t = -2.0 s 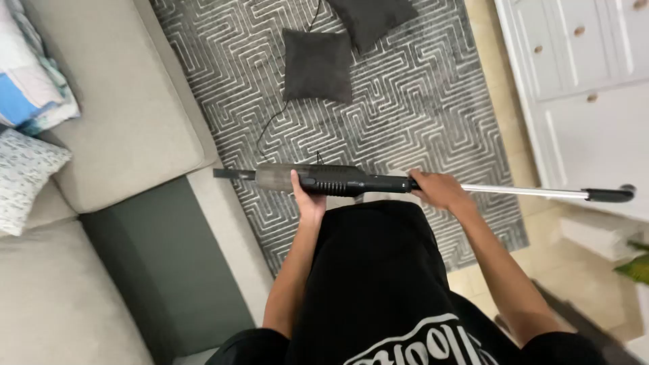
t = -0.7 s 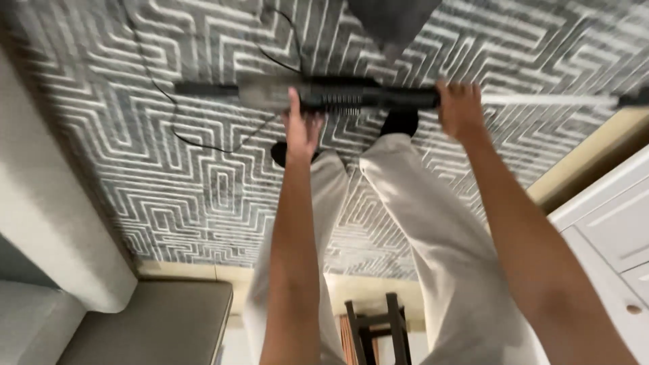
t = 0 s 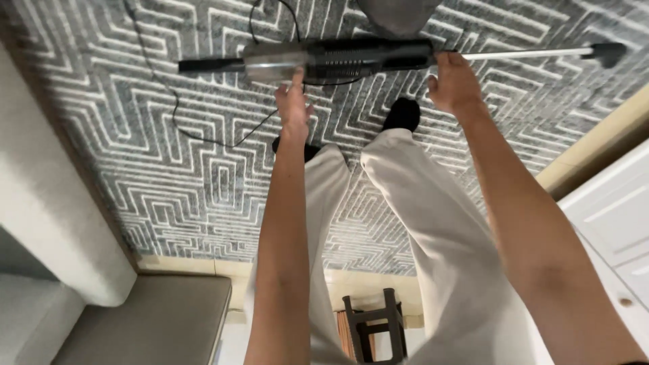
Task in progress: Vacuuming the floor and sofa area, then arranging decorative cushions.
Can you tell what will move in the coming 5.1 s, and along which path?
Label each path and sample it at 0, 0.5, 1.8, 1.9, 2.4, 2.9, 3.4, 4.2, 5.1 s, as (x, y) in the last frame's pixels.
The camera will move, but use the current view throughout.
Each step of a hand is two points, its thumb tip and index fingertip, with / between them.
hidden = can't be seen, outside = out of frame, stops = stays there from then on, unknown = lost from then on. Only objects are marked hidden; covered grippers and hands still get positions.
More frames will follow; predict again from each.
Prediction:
black corded stick vacuum: (355, 58) (309, 67) stops
large light gray seat cushion: (152, 324) (152, 324) (152, 324) (152, 324) (152, 324) (152, 324) (152, 324) (77, 309) (99, 325)
left hand: (299, 71)/(288, 83) (318, 307)/(244, 246) outside outside outside outside outside outside outside
right hand: (432, 80)/(442, 53) (405, 293)/(409, 217) outside outside outside outside outside outside outside

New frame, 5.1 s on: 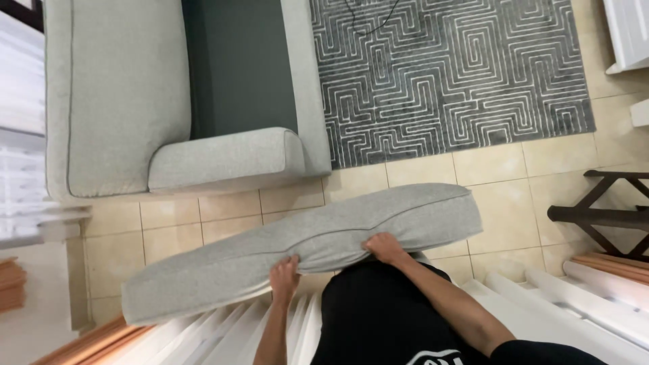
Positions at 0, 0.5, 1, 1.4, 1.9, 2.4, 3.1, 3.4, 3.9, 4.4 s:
large light gray seat cushion: (309, 248) (409, 221) (418, 214) (425, 205) (425, 196) (440, 216) (461, 86) (433, 23) outside outside
left hand: (291, 268)/(294, 260) (396, 247)/(393, 241) (415, 241)/(411, 224) (434, 239)/(409, 201) (402, 231)/(383, 198) (448, 236)/(436, 215) (479, 106)/(443, 73) (455, 5)/outside outside outside
right hand: (372, 246)/(368, 246) (469, 235)/(479, 228) (485, 237)/(485, 208) (485, 228)/(486, 200) (464, 224)/(465, 196) (517, 214)/(515, 211) (572, 67)/(596, 28) outside outside outside

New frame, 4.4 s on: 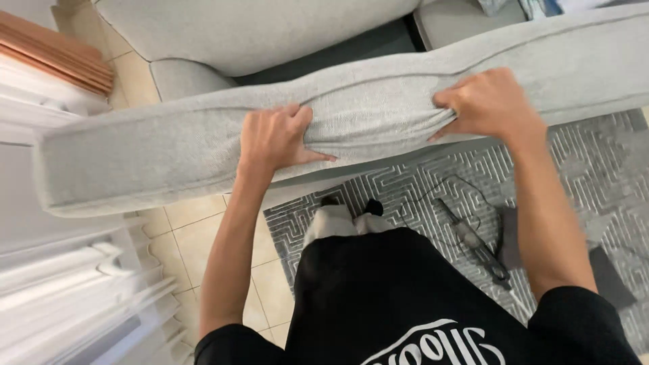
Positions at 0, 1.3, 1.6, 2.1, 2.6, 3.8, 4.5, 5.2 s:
large light gray seat cushion: (365, 117) (361, 89) (362, 107) (363, 125) (348, 96) (377, 156) (375, 148) (350, 110)
left hand: (334, 167)/(294, 131) (295, 63)/(278, 64) (289, 80)/(275, 97) (266, 123)/(261, 146) (265, 73)/(259, 97) (331, 144)/(313, 148) (331, 129)/(322, 145) (319, 98)/(306, 108)
right hand: (435, 139)/(457, 107) (422, 48)/(438, 49) (423, 57)/(433, 62) (421, 63)/(427, 69) (413, 37)/(420, 42) (350, 123)/(367, 111) (367, 102)/(379, 113) (354, 84)/(363, 94)

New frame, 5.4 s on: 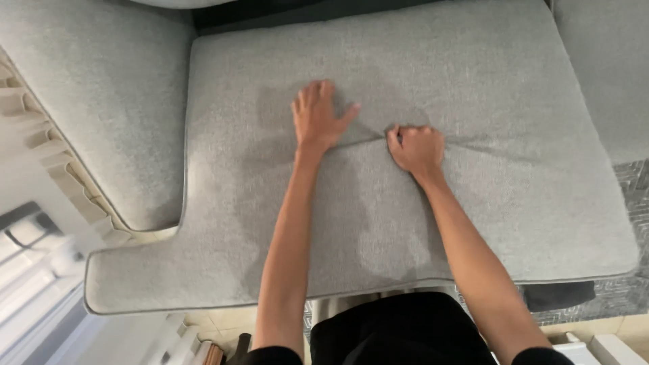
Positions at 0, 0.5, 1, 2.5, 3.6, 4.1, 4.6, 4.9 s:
large light gray seat cushion: (380, 157) (379, 156) (382, 124) (340, 85) (329, 87) (315, 106) (308, 129) (361, 106)
left hand: (356, 106)/(329, 86) (384, 106)/(356, 83) (385, 77)/(357, 80) (238, 41)/(230, 57) (231, 58)/(234, 80) (261, 116)/(232, 104) (298, 213)/(274, 184) (325, 200)/(314, 179)
right hand: (395, 128)/(406, 146) (360, 154)/(393, 128) (383, 106)/(397, 118) (346, 71)/(364, 82) (314, 57)/(336, 60) (317, 81)/(319, 58) (287, 188)/(273, 158) (368, 152)/(370, 142)

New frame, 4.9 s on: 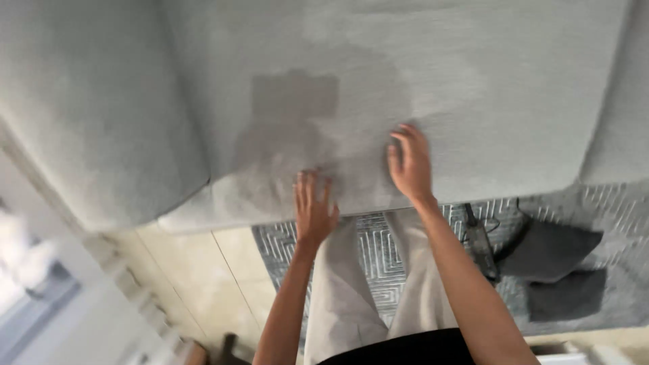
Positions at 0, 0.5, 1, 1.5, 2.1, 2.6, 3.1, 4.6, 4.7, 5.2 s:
large light gray seat cushion: (390, 86) (426, 66) (450, 49) (437, 48) (400, 83) stops
dark gray throw pillow: (548, 250) (548, 250) (548, 250) (548, 250) (548, 250) (548, 250) (548, 250) (550, 266) (564, 274) outside
dark gray throw pillow: (568, 295) (568, 295) (568, 295) (568, 295) (568, 295) (568, 295) (568, 295) (551, 307) (565, 321) outside
left hand: (332, 201)/(321, 175) (559, 168)/(581, 152) (580, 168)/(577, 140) (564, 169)/(563, 140) (448, 214)/(439, 200) outside/(468, 361) outside (542, 279)/(561, 274) (548, 291)/(565, 285) outside
right hand: (390, 147)/(394, 133) (552, 187)/(534, 196) (564, 178)/(541, 182) (548, 167)/(529, 174) (505, 310)/(499, 296) outside outside (566, 312)/(572, 315) (573, 322)/(583, 323) outside

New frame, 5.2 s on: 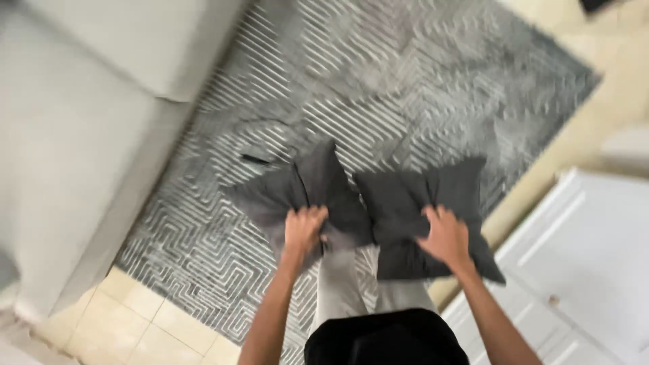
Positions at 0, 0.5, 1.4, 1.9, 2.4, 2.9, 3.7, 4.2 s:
dark gray throw pillow: (302, 203) (212, 362) outside outside outside outside outside outside
dark gray throw pillow: (426, 221) (327, 279) (41, 282) outside outside outside outside outside
left hand: (327, 237)/(323, 213) outside/(230, 363) outside outside outside outside outside outside
right hand: (413, 233)/(424, 214) (317, 315)/(311, 283) (38, 316)/(25, 281) outside outside outside outside outside

